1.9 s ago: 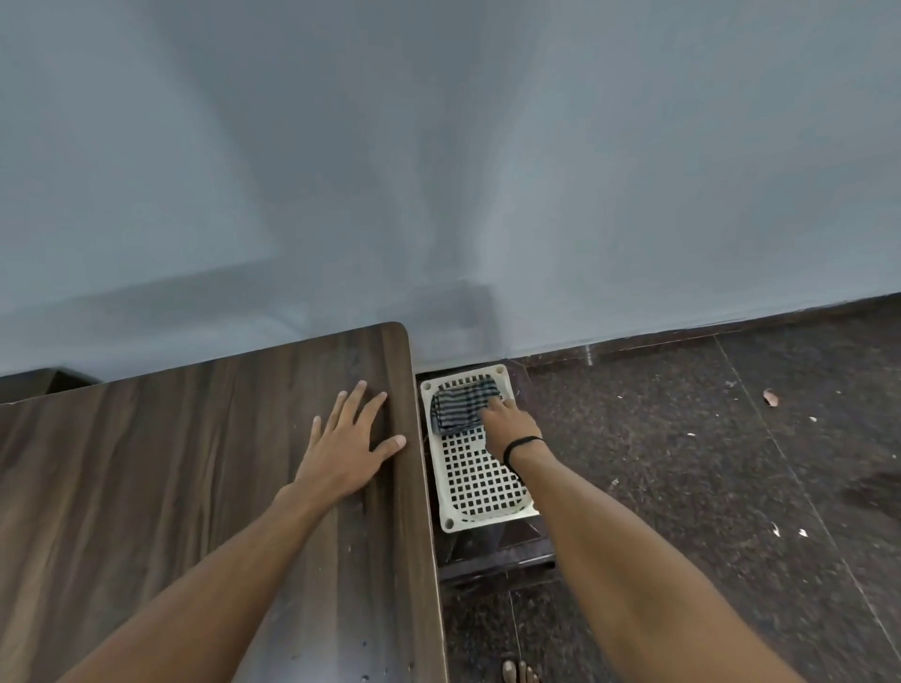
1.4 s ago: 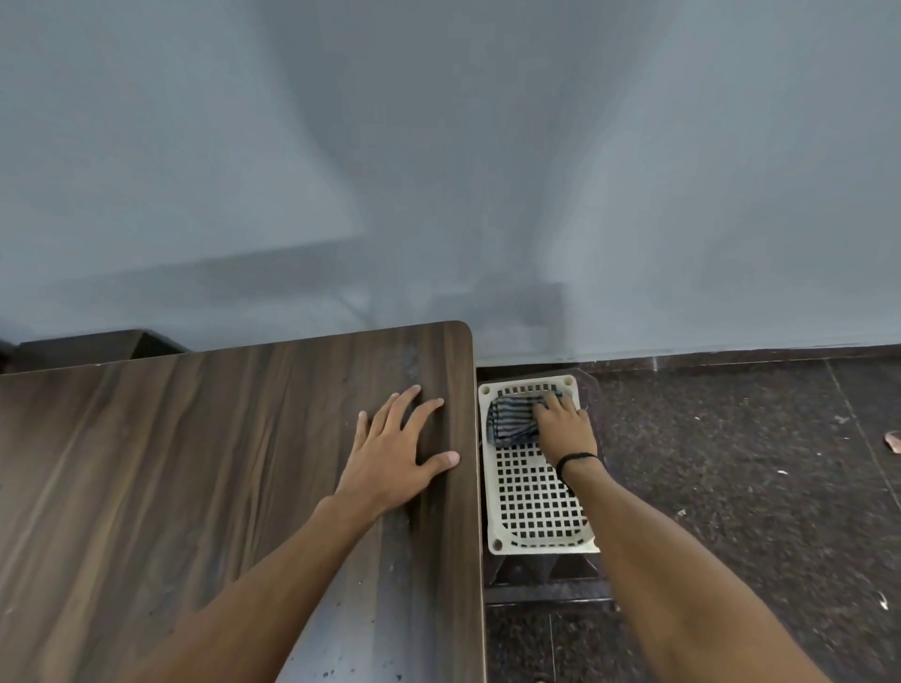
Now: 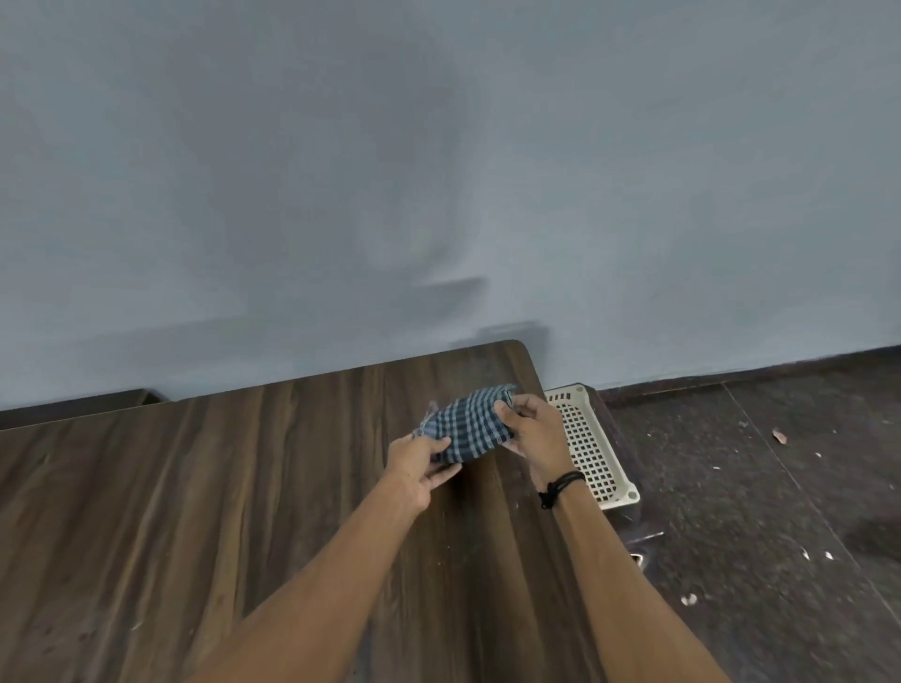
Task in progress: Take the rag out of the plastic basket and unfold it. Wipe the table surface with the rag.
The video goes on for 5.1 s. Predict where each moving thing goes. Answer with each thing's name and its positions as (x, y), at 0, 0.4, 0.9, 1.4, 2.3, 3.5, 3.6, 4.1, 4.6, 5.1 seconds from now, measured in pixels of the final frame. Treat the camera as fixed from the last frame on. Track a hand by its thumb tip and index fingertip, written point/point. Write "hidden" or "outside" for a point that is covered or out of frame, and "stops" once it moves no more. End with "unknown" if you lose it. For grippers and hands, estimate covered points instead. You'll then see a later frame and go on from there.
blue checkered rag: (469, 424) (482, 460) (512, 421) (519, 424) (540, 432) (537, 402) (535, 399) (524, 392) (500, 368) (502, 372)
left hand: (454, 447)/(446, 431) (438, 464)/(431, 462) (443, 460)/(424, 402) (444, 459)/(427, 404) (444, 458)/(429, 405) (445, 460)/(428, 402) (444, 459)/(428, 401) (442, 466)/(433, 393) stops
right hand: (494, 405)/(496, 408) (513, 471)/(508, 449) (475, 436)/(490, 401) (457, 434)/(483, 395) (524, 444)/(538, 421) (515, 418)/(552, 390) (516, 414)/(546, 387) (517, 412)/(527, 382) (483, 385)/(488, 358) (492, 385)/(494, 363)

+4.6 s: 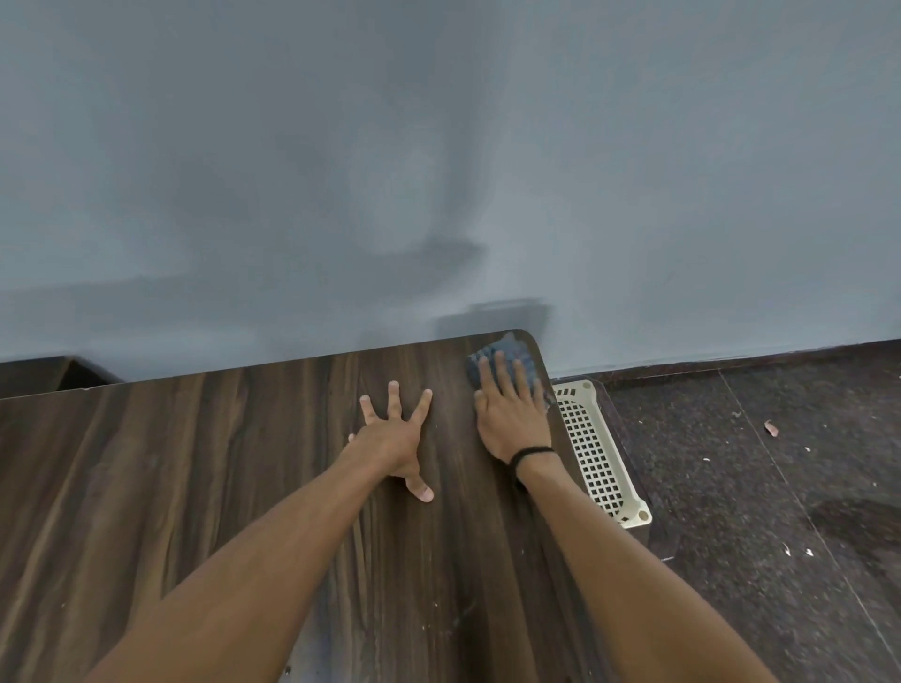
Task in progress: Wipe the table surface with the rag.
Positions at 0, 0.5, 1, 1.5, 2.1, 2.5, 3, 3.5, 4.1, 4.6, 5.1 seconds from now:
blue checkered rag: (504, 370) (507, 376) (502, 369) (520, 355) (512, 364) (530, 356) (527, 400) (525, 422) (520, 433) (536, 458) (534, 471)
left hand: (427, 498)/(425, 390) (428, 496)/(426, 391) (429, 496)/(426, 392) (427, 495)/(427, 390) (428, 495)/(426, 390) (426, 494)/(425, 389) (428, 497)/(426, 390) (428, 497)/(426, 392) (429, 496)/(426, 392) (427, 498)/(425, 393) (457, 552)/(442, 435)
right hand: (482, 389)/(488, 355) (493, 391)/(495, 361) (481, 378)/(486, 346) (500, 356)/(505, 329) (491, 368)/(490, 336) (510, 353)/(517, 327) (505, 398)/(505, 364) (503, 429)/(504, 392) (499, 445)/(495, 406) (514, 464)/(516, 423) (509, 481)/(514, 438)

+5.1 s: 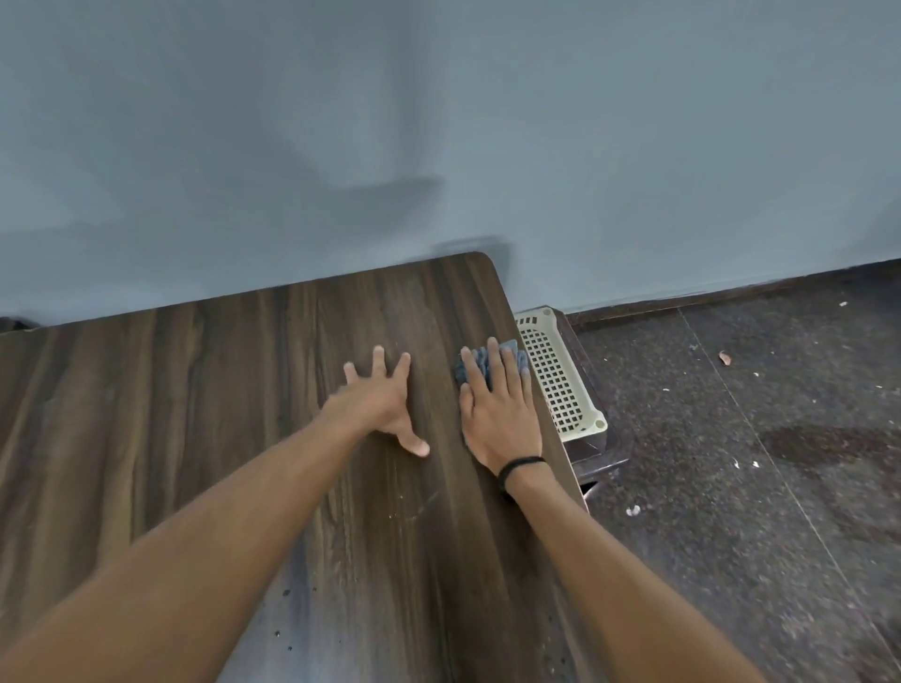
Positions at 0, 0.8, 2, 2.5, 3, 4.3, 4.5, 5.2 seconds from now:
blue checkered rag: (491, 375) (528, 380) (528, 422) (544, 452) (544, 499) (556, 504) (546, 534) (592, 561)
left hand: (421, 452)/(403, 351) (419, 458)/(402, 351) (419, 453)/(403, 350) (443, 530)/(432, 404) (443, 537)/(434, 409) (442, 533)/(433, 406) (443, 532)/(433, 405) (467, 625)/(444, 473)
right hand: (468, 385)/(472, 348) (509, 382)/(514, 347) (506, 428)/(514, 387) (524, 458)/(527, 414) (521, 519)/(518, 469) (539, 519)/(531, 469) (525, 558)/(520, 501) (573, 574)/(576, 519)

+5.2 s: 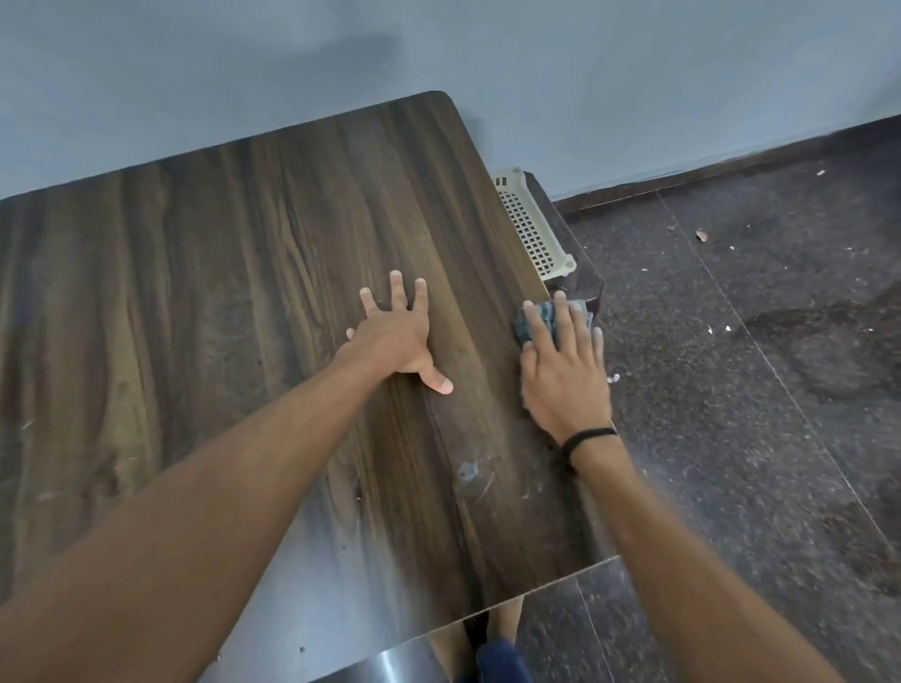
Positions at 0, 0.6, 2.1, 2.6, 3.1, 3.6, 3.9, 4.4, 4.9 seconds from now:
blue checkered rag: (553, 335) (572, 370) (602, 481) (546, 465) (549, 438) (531, 450) (517, 449) (498, 454) (507, 392)
left hand: (446, 396)/(417, 283) (449, 395)/(418, 282) (457, 452)/(427, 331) (461, 452)/(427, 331) (387, 442)/(345, 324) (385, 443)/(343, 327) (385, 441)/(344, 328) (389, 441)/(344, 328) (370, 366)/(328, 267)
right hand: (536, 346)/(538, 306) (544, 383)/(552, 338) (584, 511)/(570, 454) (523, 494)/(516, 439) (523, 459)/(521, 408) (511, 476)/(500, 424) (503, 482)/(485, 433) (477, 490)/(467, 437) (484, 413)/(478, 366)

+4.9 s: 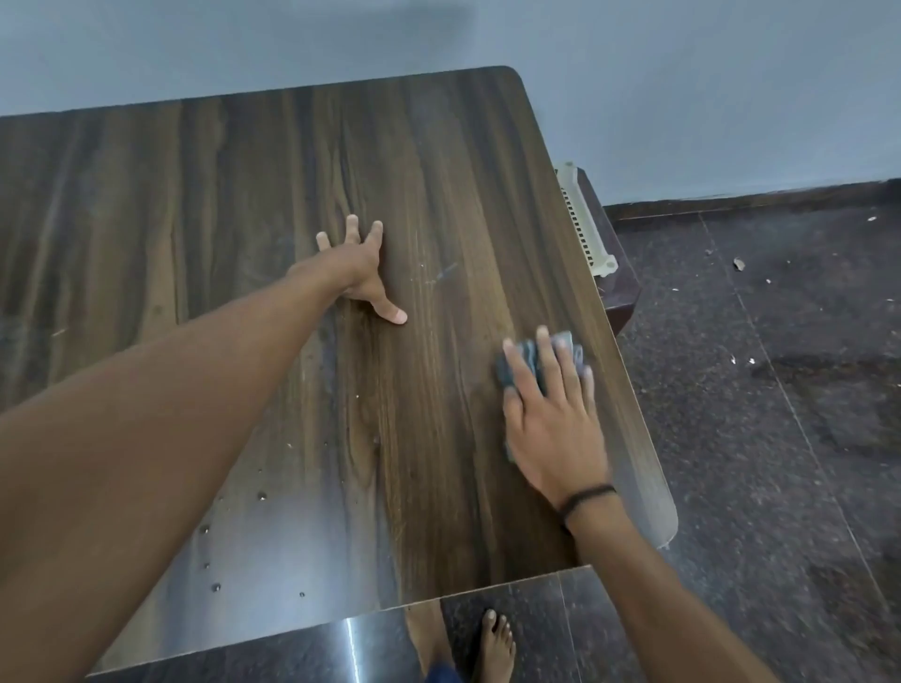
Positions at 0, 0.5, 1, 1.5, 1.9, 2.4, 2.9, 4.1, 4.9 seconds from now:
blue checkered rag: (542, 373) (510, 344) (477, 284) (487, 212) (466, 213) (477, 172) (475, 152) (476, 79) (431, 96)
left hand: (404, 328)/(375, 224) (407, 330)/(378, 226) (404, 329)/(377, 230) (402, 326)/(375, 229) (402, 283)/(382, 186) (387, 194)/(365, 113) (385, 198)/(368, 115) stops
right hand: (515, 390)/(515, 343) (487, 363)/(482, 319) (457, 300)/(455, 257) (458, 222)/(465, 188) (445, 227)/(444, 192) (450, 179)/(457, 147) (453, 157)/(458, 129) (458, 79)/(460, 55) (409, 97)/(409, 68)

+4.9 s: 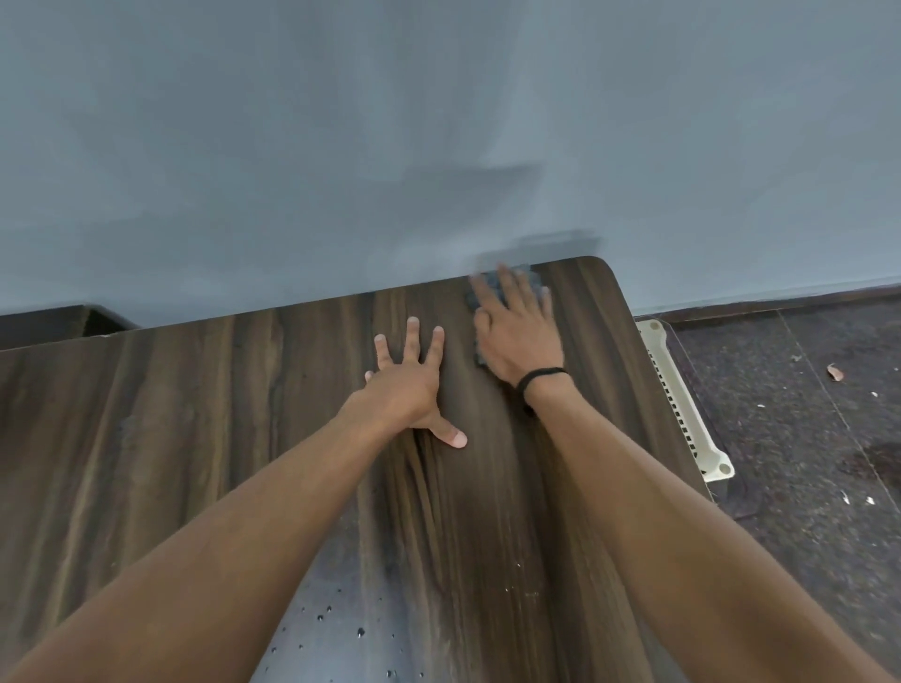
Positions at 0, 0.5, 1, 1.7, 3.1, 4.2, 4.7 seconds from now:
blue checkered rag: (507, 300) (476, 304) (472, 304) (481, 305) (508, 387) (533, 479) (560, 578)
left hand: (461, 445)/(438, 330) (421, 417)/(403, 309) (420, 415)/(401, 308) (419, 414)/(401, 306) (418, 414)/(400, 308) (402, 530)/(396, 393) (398, 582)/(375, 431)
right hand: (481, 305)/(480, 267) (455, 318)/(448, 277) (447, 318)/(444, 278) (457, 313)/(451, 275) (481, 399)/(481, 354) (507, 497)/(506, 441) (528, 610)/(523, 539)

